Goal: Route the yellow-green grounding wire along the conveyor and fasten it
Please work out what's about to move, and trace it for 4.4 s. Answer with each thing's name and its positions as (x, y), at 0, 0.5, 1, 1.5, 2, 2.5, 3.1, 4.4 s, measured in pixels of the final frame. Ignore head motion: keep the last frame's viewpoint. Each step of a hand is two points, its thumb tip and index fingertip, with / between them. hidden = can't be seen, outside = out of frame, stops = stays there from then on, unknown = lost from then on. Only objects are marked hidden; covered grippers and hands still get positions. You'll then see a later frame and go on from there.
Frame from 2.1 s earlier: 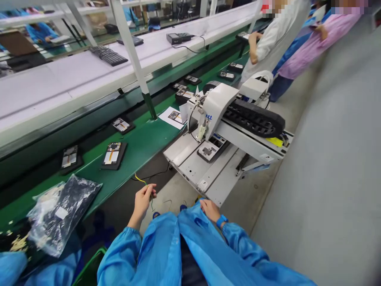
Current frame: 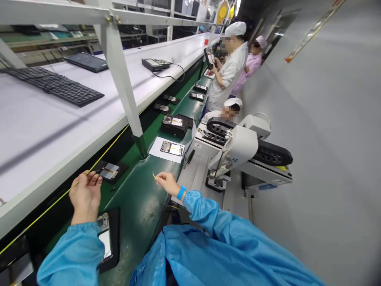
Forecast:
yellow-green grounding wire: (157, 180) (148, 169) (146, 177) (145, 175) (147, 173) (147, 170) (152, 173) (149, 175)
left hand: (85, 173)/(87, 171) (87, 174)/(89, 171) (88, 174)/(89, 172) (88, 173)/(89, 171) (84, 171)/(86, 170) (110, 160)/(104, 150) (116, 153)/(114, 152) (115, 149)/(113, 143)
right hand: (156, 179)/(155, 181) (130, 143)/(132, 143) (129, 135)/(130, 137) (128, 137)/(130, 139) (131, 140)/(130, 141) (130, 139)/(130, 140) (131, 138)/(129, 141) (126, 137)/(127, 141)

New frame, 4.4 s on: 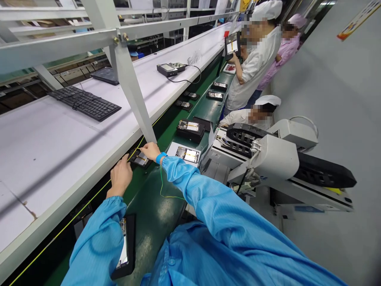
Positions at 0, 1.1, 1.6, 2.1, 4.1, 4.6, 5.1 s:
yellow-green grounding wire: (161, 187) (164, 185) (165, 184) (164, 184) (151, 184) stops
left hand: (129, 161)/(127, 154) (132, 157)/(134, 149) (132, 159)/(137, 149) (133, 160)/(136, 148) (152, 258)/(150, 263) outside unknown
right hand: (140, 148)/(141, 151) (142, 149)/(143, 151) (142, 149)/(143, 151) (142, 149)/(143, 152) (190, 261)/(194, 272) outside outside

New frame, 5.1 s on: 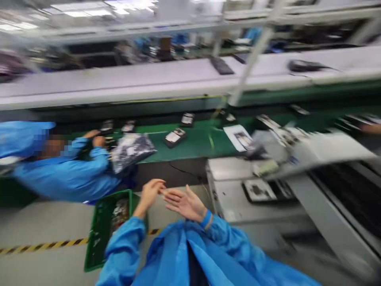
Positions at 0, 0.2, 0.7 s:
right hand: (185, 187)/(171, 195) (205, 197)/(183, 199) outside

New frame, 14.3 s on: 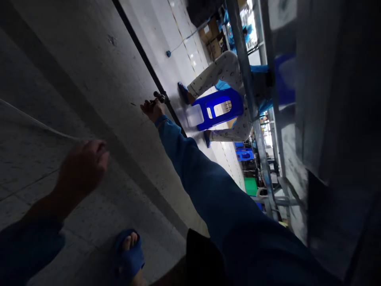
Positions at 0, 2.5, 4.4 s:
thin translucent air hose: (48, 129) (150, 109) hidden
left hand: (107, 153)/(104, 147) (154, 108)/(150, 114) unknown

